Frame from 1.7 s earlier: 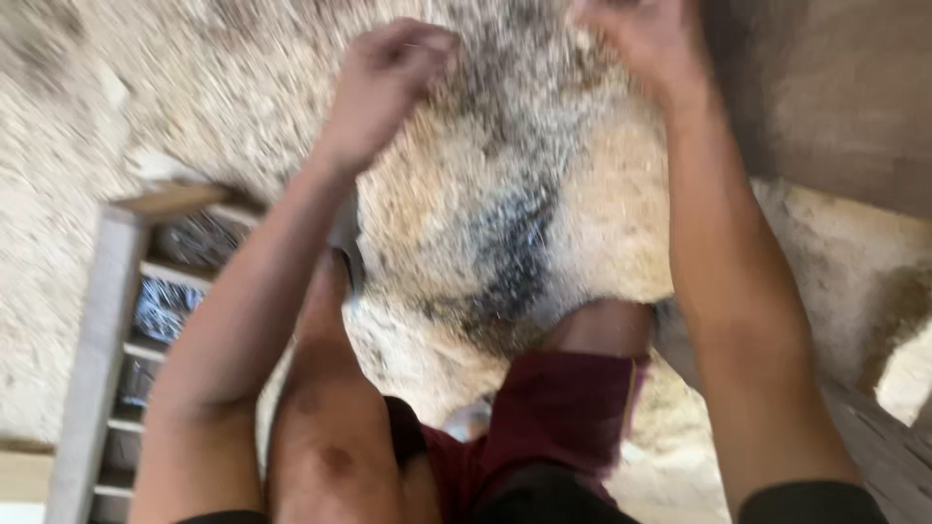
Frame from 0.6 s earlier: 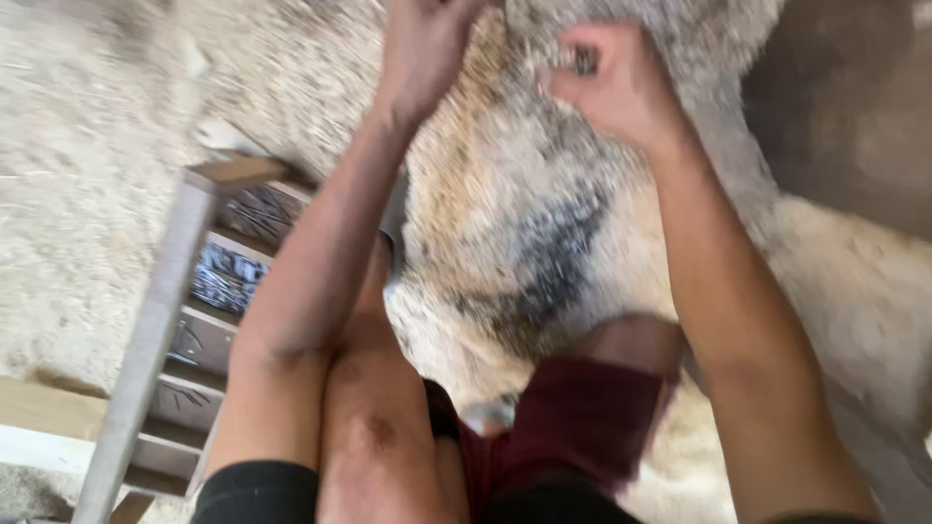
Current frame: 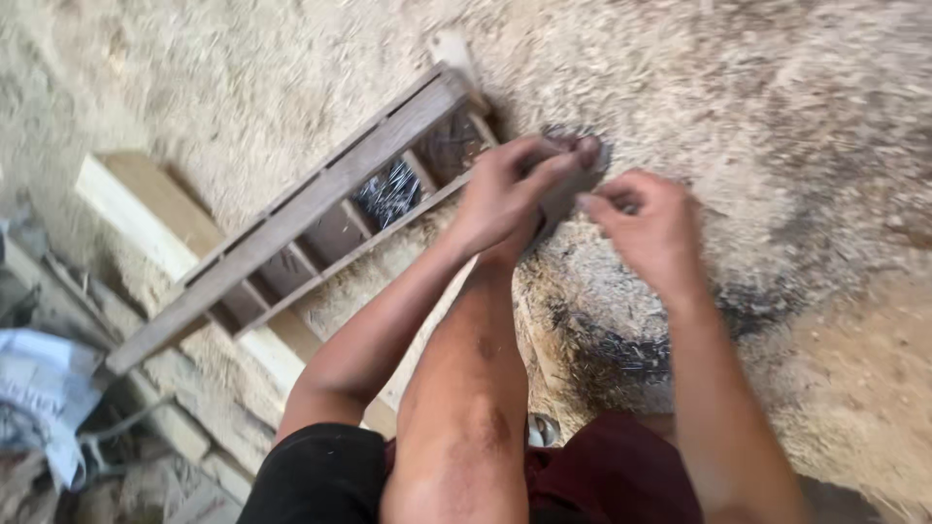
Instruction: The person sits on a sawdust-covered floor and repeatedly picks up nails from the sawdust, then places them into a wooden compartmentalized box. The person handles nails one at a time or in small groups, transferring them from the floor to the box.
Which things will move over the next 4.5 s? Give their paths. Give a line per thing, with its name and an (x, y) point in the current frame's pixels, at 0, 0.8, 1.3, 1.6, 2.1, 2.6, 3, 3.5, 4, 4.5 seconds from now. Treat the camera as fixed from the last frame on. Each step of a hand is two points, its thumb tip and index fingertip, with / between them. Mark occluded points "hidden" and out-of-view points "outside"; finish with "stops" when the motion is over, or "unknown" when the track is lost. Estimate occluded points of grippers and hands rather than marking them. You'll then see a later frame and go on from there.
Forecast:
bunch of dark nails: hidden (415, 231) (447, 211) (448, 210) (447, 211) (449, 210) (446, 213) hidden hidden hidden
left hand: (559, 166)/(551, 173) (373, 195)/(433, 197) (386, 186)/(456, 172) (390, 185)/(454, 170) (428, 190)/(444, 167) (398, 188)/(431, 165) (429, 196)/(438, 174) (338, 214)/(360, 200) (496, 223)/(493, 225) (368, 236)/(370, 223)
right hand: (588, 198)/(599, 198) (455, 183)/(454, 184) (471, 210)/(466, 200) (471, 210)/(465, 203) (466, 184)/(469, 178) (455, 216)/(461, 211) (453, 215)/(458, 215) (468, 196)/(472, 207) (496, 204)/(481, 208) (529, 199)/(513, 196)

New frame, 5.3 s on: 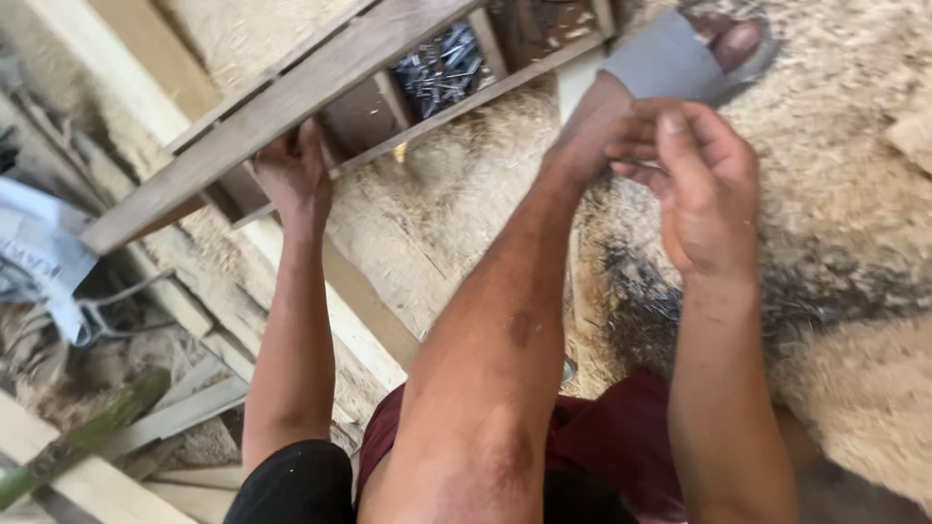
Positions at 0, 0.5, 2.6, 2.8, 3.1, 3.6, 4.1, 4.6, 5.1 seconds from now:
left hand: (309, 103)/(309, 107) (403, 3)/(397, 8) unknown
right hand: (672, 102)/(643, 97) (668, 115)/(639, 108) (673, 162)/(645, 154) (693, 158)/(666, 146) (740, 215)/(721, 194) outside outside outside outside

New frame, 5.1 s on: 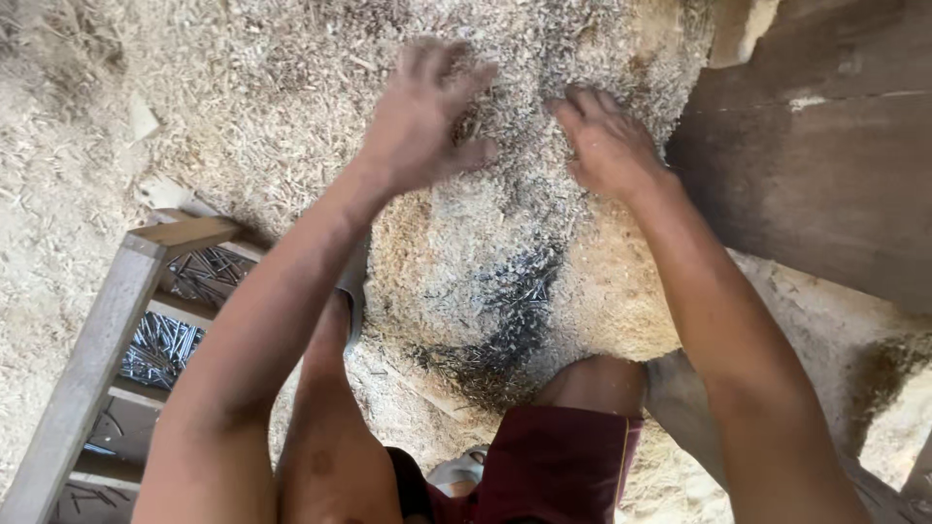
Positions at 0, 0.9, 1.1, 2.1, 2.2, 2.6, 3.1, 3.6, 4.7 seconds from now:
clump of wood shavings: hidden (576, 75) (542, 67) (474, 80) (466, 84) hidden hidden hidden hidden
left hand: (480, 155)/(480, 77) (535, 71)/(557, 65) (496, 65)/(524, 78) (445, 55)/(440, 37) (432, 48)/(434, 42) (352, 32)/(360, 14) (367, 59)/(377, 42) (330, 52)/(338, 36) (266, 65)/(284, 45)
right hand: (579, 166)/(556, 108) (615, 57)/(593, 50) (590, 36)/(561, 32) (471, 88)/(465, 47) (464, 86)/(460, 46) (536, 26)/outside (505, 76)/(567, 42) (421, 119)/(422, 66) (603, 25)/(596, 35)

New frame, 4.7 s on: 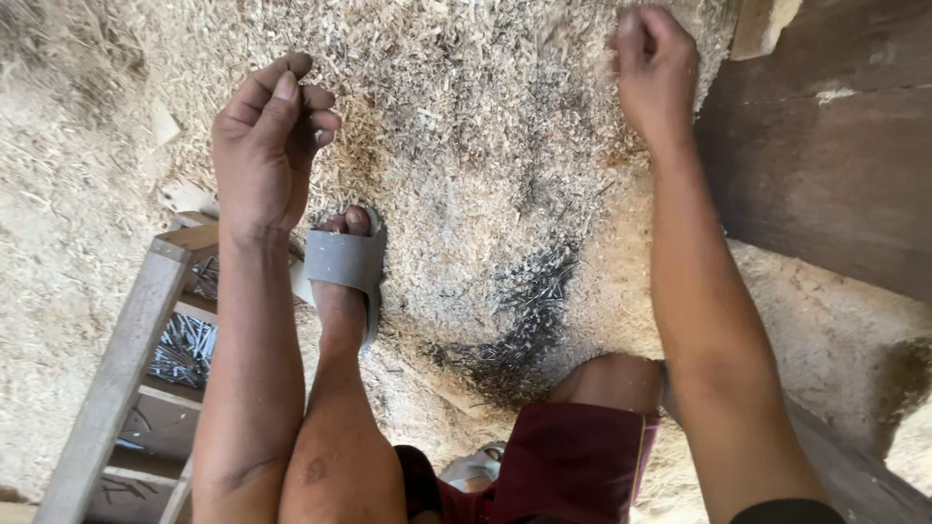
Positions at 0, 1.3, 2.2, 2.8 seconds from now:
small tuft of shavings with a nail: hidden hidden (600, 143) (548, 136)
left hand: (289, 78)/(306, 57) (318, 86)/(335, 70) (565, 163)/(569, 159) (527, 168)/(519, 180)
right hand: (624, 25)/(618, 36) (666, 98)/(675, 59) (610, 146)/(610, 139) (561, 144)/(555, 141)

